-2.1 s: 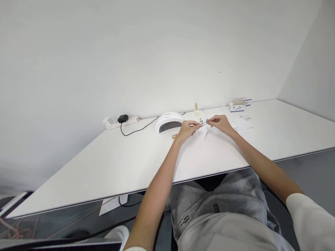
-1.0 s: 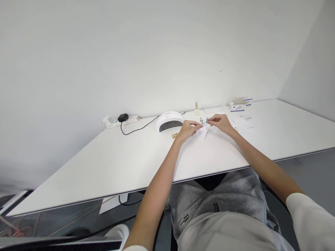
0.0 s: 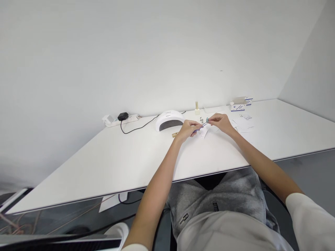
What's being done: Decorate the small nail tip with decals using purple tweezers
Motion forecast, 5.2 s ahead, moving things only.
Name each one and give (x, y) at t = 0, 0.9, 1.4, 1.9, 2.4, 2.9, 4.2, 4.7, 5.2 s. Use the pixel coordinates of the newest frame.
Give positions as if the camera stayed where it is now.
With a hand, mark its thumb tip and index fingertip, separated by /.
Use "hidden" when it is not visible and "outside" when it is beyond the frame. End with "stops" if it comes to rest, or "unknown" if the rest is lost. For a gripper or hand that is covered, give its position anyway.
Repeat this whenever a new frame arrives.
purple tweezers: (196, 130) (196, 131) (195, 133) (196, 134) (196, 133) (194, 131) (192, 130) (191, 123) (190, 125)
nail tip on small teal stand: (207, 121) (207, 121) (207, 121) (207, 121) (207, 120) (206, 132) (199, 141) stops
left hand: (204, 125)/(203, 128) (204, 127)/(203, 130) (205, 126)/(202, 130) (204, 129)/(203, 131) (205, 127)/(203, 130) (204, 124)/(201, 126) (202, 123)/(199, 125) (198, 121)/(196, 124) (198, 123)/(198, 124)
right hand: (207, 122)/(207, 121) (207, 122)/(207, 121) (207, 122)/(207, 121) (207, 121)/(207, 121) (207, 121)/(207, 120) (207, 133)/(207, 132) (199, 145)/(199, 142) (208, 127)/(207, 125) (209, 123)/(206, 121)

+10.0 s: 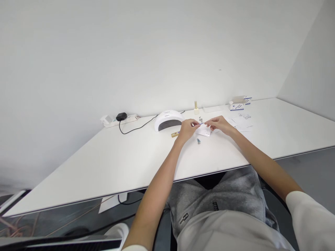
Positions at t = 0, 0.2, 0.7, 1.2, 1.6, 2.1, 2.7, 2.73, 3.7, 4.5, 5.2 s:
nail tip on small teal stand: (199, 142) (199, 142) (199, 142) (199, 142) (199, 142) (199, 142) (199, 142) (199, 142) (198, 140) (206, 119) (205, 120)
right hand: (206, 124)/(205, 124) (206, 123)/(205, 124) (206, 124)/(205, 124) (206, 123)/(205, 124) (206, 123)/(205, 124) (206, 124)/(205, 124) (207, 141)/(203, 137) (207, 142)/(202, 137) (198, 144)/(199, 141) (205, 120)/(206, 120) (206, 120)/(207, 120)

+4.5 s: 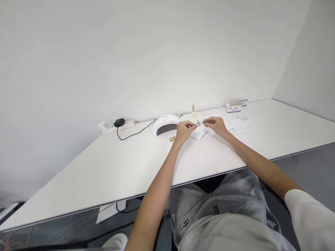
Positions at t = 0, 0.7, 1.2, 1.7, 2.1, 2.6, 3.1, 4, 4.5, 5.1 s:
purple tweezers: (190, 127) (190, 127) (190, 128) (190, 127) (190, 128) (188, 126) (188, 125) (187, 120) stops
left hand: (198, 125)/(196, 126) (197, 126)/(195, 128) (198, 126)/(196, 128) (198, 126)/(196, 128) (199, 127)/(197, 128) (198, 124)/(195, 126) (197, 123)/(196, 122) (187, 113)/(185, 117) stops
right hand: (203, 123)/(204, 123) (203, 123)/(204, 123) (204, 123)/(204, 123) (203, 123)/(204, 124) (204, 123)/(204, 123) (203, 123)/(204, 123) (204, 124)/(204, 123) (202, 129)/(201, 129) stops

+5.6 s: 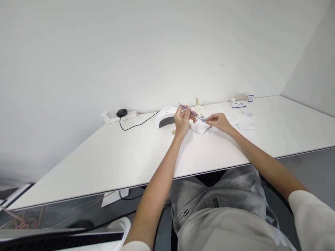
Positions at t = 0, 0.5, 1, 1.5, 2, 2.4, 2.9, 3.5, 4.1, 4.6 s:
nail tip on small teal stand: (205, 120) (205, 121) (205, 123) (205, 121) (205, 121) (205, 120) (204, 122) (204, 123) (201, 132) (197, 144)
left hand: (191, 106)/(189, 109) (190, 105)/(188, 109) (192, 107)/(191, 110) (184, 103)/(183, 108) (189, 105)/(188, 110) (190, 105)/(189, 109) (192, 107)/(192, 110) (188, 106)/(188, 109) (183, 105)/(183, 109) (186, 106)/(185, 110)
right hand: (205, 122)/(206, 122) (205, 123)/(206, 123) (205, 124)/(206, 124) (206, 124)/(205, 122) (205, 123)/(206, 123) (205, 123)/(206, 122) (206, 124)/(206, 124) (206, 125)/(206, 124) (201, 135)/(201, 134) (199, 148)/(197, 145)

